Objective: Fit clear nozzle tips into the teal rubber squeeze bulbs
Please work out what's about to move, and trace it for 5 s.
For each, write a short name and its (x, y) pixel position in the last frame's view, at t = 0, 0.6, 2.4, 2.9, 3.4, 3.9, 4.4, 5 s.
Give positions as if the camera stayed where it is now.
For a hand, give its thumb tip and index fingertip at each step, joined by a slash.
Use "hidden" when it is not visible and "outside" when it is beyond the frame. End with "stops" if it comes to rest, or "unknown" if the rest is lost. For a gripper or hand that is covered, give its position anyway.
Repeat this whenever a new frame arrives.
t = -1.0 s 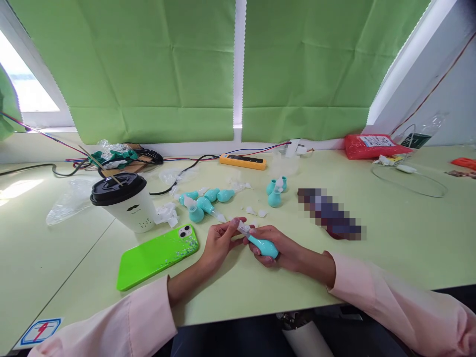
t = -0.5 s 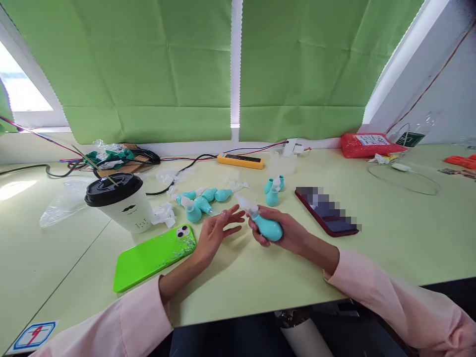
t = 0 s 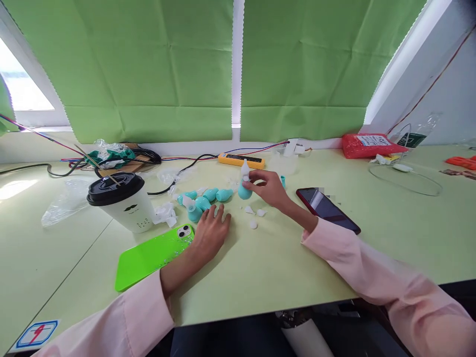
teal squeeze bulb with clear nozzle: (245, 190) (237, 198) hidden hidden (240, 200) stops
clear plastic nozzle connector: hidden hidden hidden hidden (228, 241) (245, 241) (261, 238) (252, 227)
left hand: (221, 223)/(229, 217) (221, 227)/(226, 229) (230, 230)/(228, 228) (229, 230)/(229, 226) (234, 238)/(241, 225) (234, 225)/(241, 213) (244, 214)/(244, 210) (241, 210)/(238, 214)
right hand: (244, 184)/(244, 179) (237, 192)/(238, 185) unknown

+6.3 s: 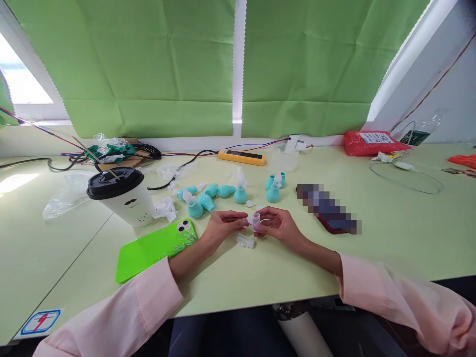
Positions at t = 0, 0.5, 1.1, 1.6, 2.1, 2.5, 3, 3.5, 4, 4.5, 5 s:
clear plastic nozzle connector: (255, 220) (255, 218) (258, 214) (261, 212) (267, 208) (264, 201) (259, 227) (259, 225) (253, 236) (246, 228) (239, 220)
clear plastic nozzle connector: (246, 241) (246, 241) (246, 241) (245, 241) (235, 217) (227, 207) (220, 196) hidden hidden hidden hidden
left hand: (249, 221)/(248, 217) (250, 222)/(254, 215) (253, 233)/(258, 207) (244, 248)/(249, 235) (232, 221)/(238, 212) (225, 211)/(229, 201) (222, 198)/(224, 189) (222, 212)/(235, 205) (261, 253)/(265, 237) (229, 225)/(242, 217) (243, 224)/(244, 209)
right hand: (256, 231)/(255, 219) (257, 224)/(254, 216) (259, 214)/(256, 211) (266, 209)/(266, 209) (269, 210)/(269, 206) (268, 205)/(265, 198) (261, 231)/(257, 227) (263, 214)/(261, 208) (263, 199)/(253, 199) (259, 197)/(257, 200) (257, 195)/(256, 199)

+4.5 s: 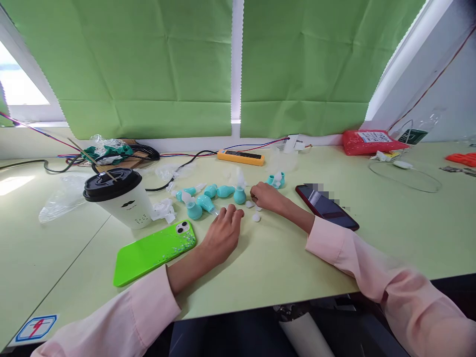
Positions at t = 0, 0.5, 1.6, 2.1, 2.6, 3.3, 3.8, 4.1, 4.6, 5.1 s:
teal rubber squeeze bulb: (282, 178) (282, 178) (282, 178) (282, 178) (282, 178) (282, 178) (282, 178) (282, 178) (283, 180) (292, 159)
clear plastic nozzle connector: (245, 229) (239, 222) (239, 219) (240, 224) (240, 223) (239, 223) (242, 220) (239, 223) stops
left hand: (228, 227)/(241, 218) (242, 225)/(243, 210) (246, 222)/(242, 211) (248, 229)/(243, 220) (248, 227)/(244, 217) (246, 225)/(242, 217) (248, 227)/(245, 217) (247, 226)/(245, 219) (252, 234)/(249, 220) (250, 231)/(248, 219)
right hand: (259, 198)/(256, 201) (256, 196)/(255, 200) (256, 223)/(252, 216) (254, 225)/(248, 222) (253, 228)/(244, 222) (250, 238)/(240, 221) (251, 224)/(244, 215) (263, 206)/(261, 200) (280, 186)/(275, 175) (296, 164)/(300, 153)

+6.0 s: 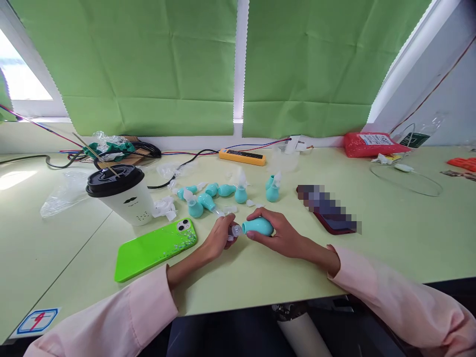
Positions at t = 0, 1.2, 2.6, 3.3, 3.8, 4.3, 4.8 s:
teal rubber squeeze bulb: (259, 227) (250, 236) (263, 218) (280, 204) stops
clear plastic nozzle connector: (236, 230) hidden (253, 203) (285, 192) stops
left hand: (236, 217)/(232, 237) (235, 225)/(230, 233) (235, 209)/(238, 213) (230, 216)/(237, 208) (233, 211)/(237, 204) (235, 220)/(238, 212) (230, 219)/(238, 211)
right hand: (249, 236)/(249, 223) (236, 250)/(238, 230) (254, 213)/(253, 214) (281, 202)/(282, 194) (287, 181)/(279, 161) unknown

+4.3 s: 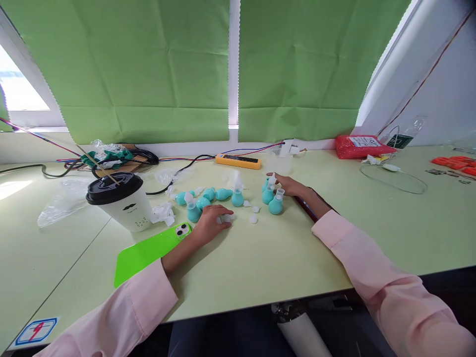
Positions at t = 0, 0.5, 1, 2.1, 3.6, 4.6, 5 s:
teal rubber squeeze bulb: (266, 184) (269, 184) (255, 199) (253, 222) (256, 226) (258, 237) (254, 230)
clear plastic nozzle connector: (225, 218) (229, 217) (223, 215) (237, 218) (241, 225) (241, 232) (238, 227)
left hand: (232, 223)/(235, 215) (227, 222)/(235, 214) (230, 214)/(233, 210) (241, 223)/(235, 217) (242, 220)/(241, 227) (245, 232)/(244, 233) (241, 216)/(239, 220)

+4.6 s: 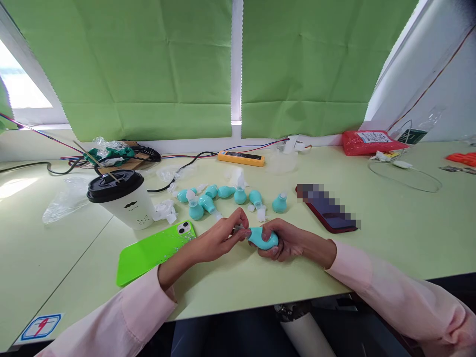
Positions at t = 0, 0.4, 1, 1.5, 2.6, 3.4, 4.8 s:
teal rubber squeeze bulb: (263, 238) (259, 231) (253, 242) (268, 220) (275, 226) (267, 241) (300, 172)
clear plastic nozzle connector: (244, 232) (241, 227) (237, 237) (265, 204) (265, 211) (256, 221) (301, 158)
clear pointed nozzle tip: hidden hidden hidden hidden (244, 201) (247, 211) (301, 150)
left hand: (249, 232)/(247, 234) (244, 216)/(243, 219) (233, 218)/(234, 239) (222, 205)/(230, 203) (249, 208)/(248, 200) (249, 212)/(252, 208) (253, 230)/(258, 216)
right hand: (265, 239)/(260, 242) (251, 244)/(248, 224) (244, 254)/(245, 238) (260, 210)/(254, 214) (261, 218)/(265, 225) (251, 227)/(255, 235) (294, 163)/(297, 158)

